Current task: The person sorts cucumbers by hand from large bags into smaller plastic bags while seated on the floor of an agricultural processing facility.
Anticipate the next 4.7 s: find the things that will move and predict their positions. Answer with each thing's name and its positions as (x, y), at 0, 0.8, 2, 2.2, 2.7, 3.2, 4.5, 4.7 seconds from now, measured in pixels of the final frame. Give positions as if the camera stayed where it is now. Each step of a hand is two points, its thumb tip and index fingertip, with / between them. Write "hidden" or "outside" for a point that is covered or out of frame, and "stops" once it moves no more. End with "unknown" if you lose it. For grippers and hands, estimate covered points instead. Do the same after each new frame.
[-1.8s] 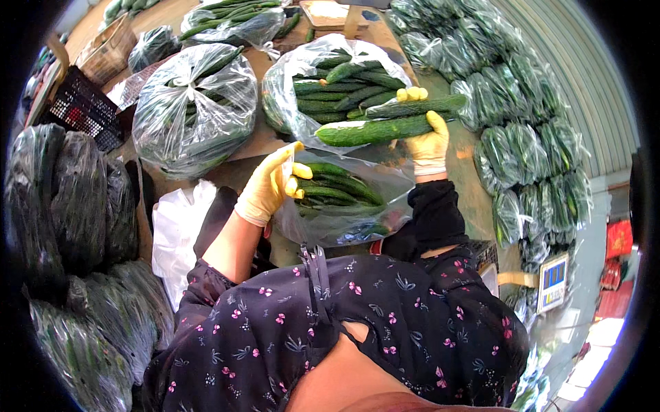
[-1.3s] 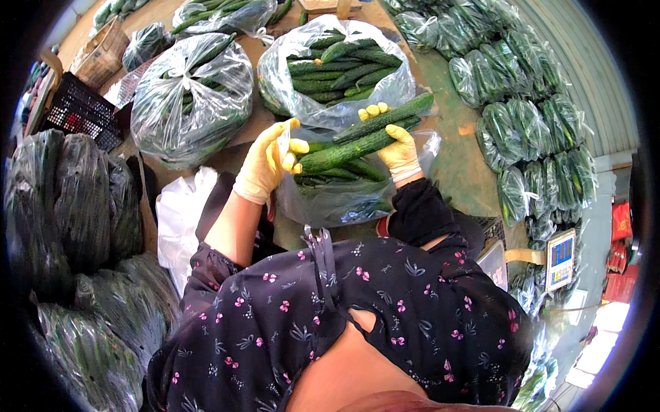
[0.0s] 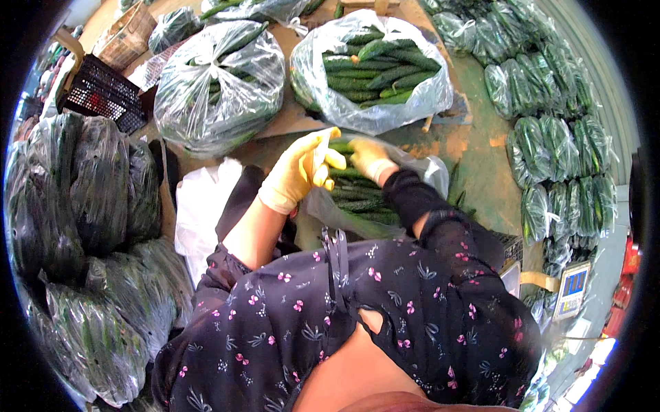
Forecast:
small clear plastic bag: (366, 191) (375, 193) (369, 175) (373, 184) (357, 203) (347, 202) (388, 192) (369, 192)
long dark cucumber: hidden hidden (406, 75) (407, 89) (395, 110) (387, 123) (451, 188) (452, 165)
left hand: (312, 133)/(339, 133) (297, 122)/(322, 125) (310, 131)/(334, 129) (314, 130)/(337, 128) (325, 131)/(346, 129) (323, 130)/(342, 130) (323, 130)/(343, 125) (319, 131)/(338, 128)
right hand: (354, 160)/(351, 152) (382, 181)/(380, 178) (381, 84)/(383, 86) (405, 115)/(408, 102) (395, 145)/(396, 148) (400, 159)/(389, 170) (461, 165)/(460, 171) (463, 153)/(461, 158)

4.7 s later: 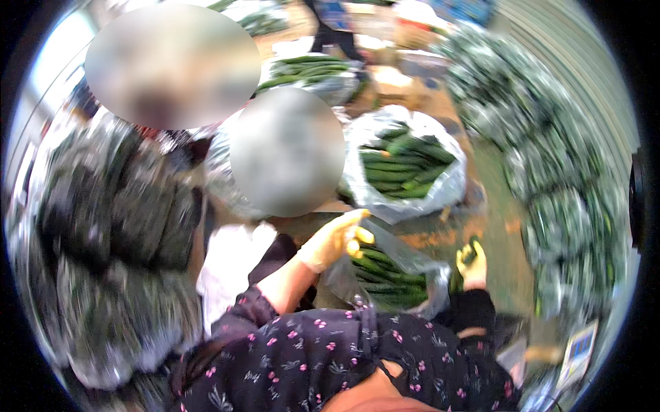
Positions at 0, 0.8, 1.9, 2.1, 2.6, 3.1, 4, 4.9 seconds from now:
small clear plastic bag: (387, 270) hidden (390, 279) (395, 275) (406, 267) (407, 258) (368, 267) (393, 275)
long dark cucumber: (467, 254) (129, 269) (486, 192) (495, 268) (474, 273) hidden hidden hidden
green cucumber: hidden hidden hidden hidden hidden (419, 192) (406, 190) (442, 183)
bumpy green cucumber: hidden hidden hidden hidden hidden hidden (397, 187) (458, 168)
left hand: (354, 214)/(369, 214) (337, 222)/(351, 223) (354, 221)/(369, 221) (344, 215)/(362, 216) (349, 208)/(359, 206) (362, 213)/(375, 212) (362, 217)/(374, 213) (358, 211)/(372, 209)
right hand: (478, 243)/(475, 248) (184, 278)/(157, 255) (479, 200)/(474, 185) (501, 256)/(496, 258) (474, 281)/(475, 282) (447, 193)/(445, 185) (401, 202)/(401, 191) (483, 161)/(477, 160)

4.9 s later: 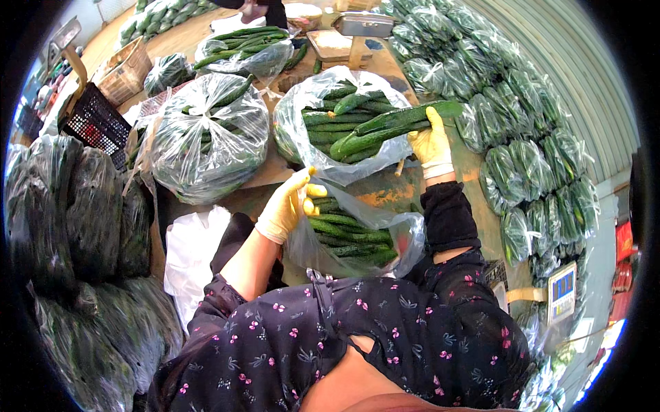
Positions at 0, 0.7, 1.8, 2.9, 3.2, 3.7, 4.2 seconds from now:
small clear plastic bag: (353, 235) (341, 247) (349, 240) (369, 234) (360, 238) (348, 228) (345, 214)
green cucumber: (387, 134) (360, 169) (339, 229) hidden hidden hidden hidden
bumpy green cucumber: (402, 116) (302, 163) (299, 174) (301, 168) (333, 157) (347, 235) (322, 244)
left hand: (303, 174)/(317, 171) (312, 188)/(322, 181) (300, 188)/(318, 185) (324, 200)/(325, 181) (288, 182)/(313, 186) (273, 194)/(312, 211) (276, 182)/(311, 200)
right hand: (428, 108)/(421, 107) (406, 123)/(396, 122) (371, 235)/(365, 229) (326, 224)/(323, 219) (343, 219)/(344, 204) (389, 243)/(380, 232) (343, 246)/(346, 235)

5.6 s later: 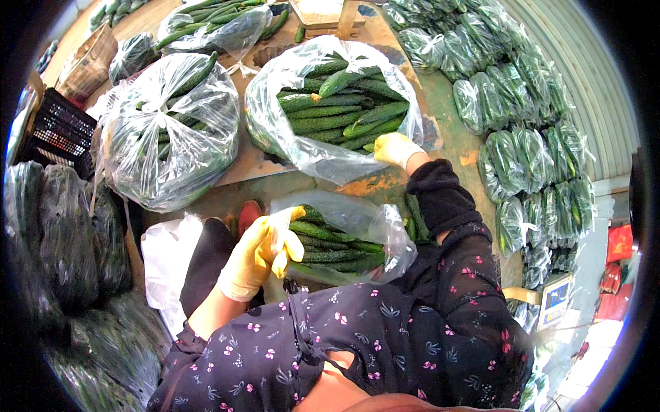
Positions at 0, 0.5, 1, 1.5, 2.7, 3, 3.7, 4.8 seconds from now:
small clear plastic bag: (340, 239) (343, 234) (344, 258) (342, 261) (345, 268) (351, 269) (330, 271) (343, 254)
green cucumber: (375, 118) (369, 124) (385, 147) (356, 244) hidden hidden hidden hidden
thick dark cucumber: hidden hidden hidden (344, 89) (413, 177) (425, 193) (313, 241) (419, 209)
left hand: (262, 217)/(301, 215) (258, 212)/(297, 210) (256, 207)/(296, 210) (258, 211)/(299, 211) (260, 203)/(299, 205) (260, 202)/(301, 203) (274, 197)/(290, 198) (265, 200)/(301, 197)
right hand: (378, 152)/(379, 149) (366, 125)/(370, 108) (403, 135)/(386, 130) (357, 227)/(350, 217) (437, 171)/(396, 161) (454, 191)/(404, 189) (337, 287)/(326, 257) (442, 189)/(444, 177)

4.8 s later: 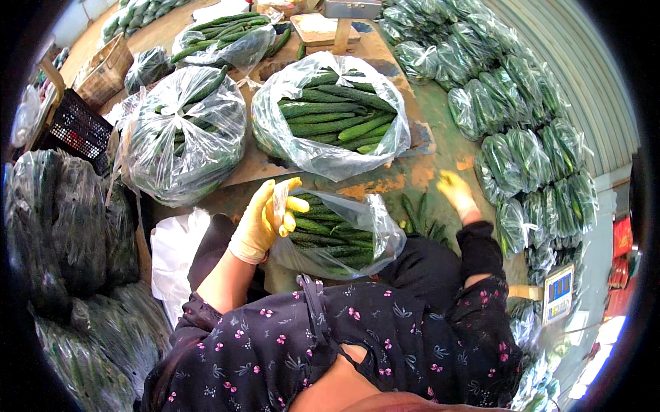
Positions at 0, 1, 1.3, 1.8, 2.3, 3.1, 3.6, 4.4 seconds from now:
small clear plastic bag: (338, 234) (341, 220) (341, 244) (337, 256) (349, 245) (348, 234) (337, 205) (344, 230)
long dark cucumber: hidden (393, 89) (384, 132) (368, 163) (503, 211) hidden hidden hidden
curved green cucumber: hidden hidden hidden hidden hidden hidden (337, 82) (409, 128)
left hand: (271, 179)/(304, 183) (276, 186)/(305, 187) (293, 186)/(315, 180) (322, 213)/(328, 184) (284, 185)/(301, 183) (281, 177)/(306, 180) (280, 184)/(304, 187) (274, 179)/(303, 184)
right hand: (442, 190)/(445, 180) (392, 90)/(391, 79) (397, 131)/(380, 103) (361, 173)/(346, 143) (488, 222)/(489, 217) (434, 173)/(434, 163) (340, 86)/(336, 79) (422, 127)/(400, 131)

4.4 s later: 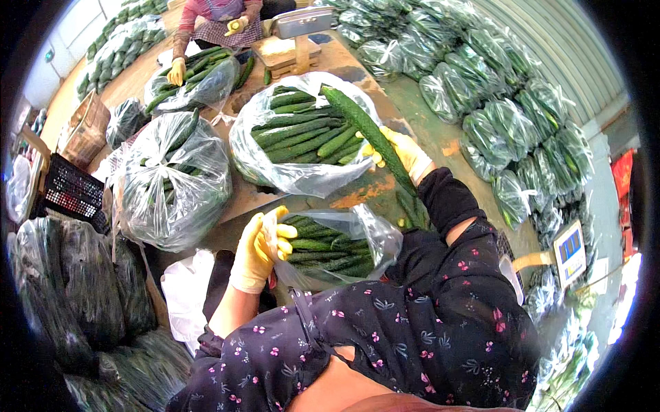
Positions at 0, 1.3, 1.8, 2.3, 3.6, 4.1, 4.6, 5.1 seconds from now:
small clear plastic bag: (332, 245) (334, 256) (335, 241) (318, 233) (334, 261) (348, 258) (333, 258) (322, 263)
bumpy green cucumber: hidden hidden hidden (301, 123) (434, 170) (460, 243) (494, 154) (309, 239)
thick green cucumber: hidden (303, 134) (303, 134) (297, 138) (462, 173) (469, 244) hidden hidden
right hand: (383, 127)/(363, 136) (448, 245)/(449, 243) (336, 145)/(330, 130) (319, 135)/(317, 122) (461, 230)/(452, 223) (453, 249)/(452, 249) (489, 169)/(477, 148) (339, 246)/(333, 239)

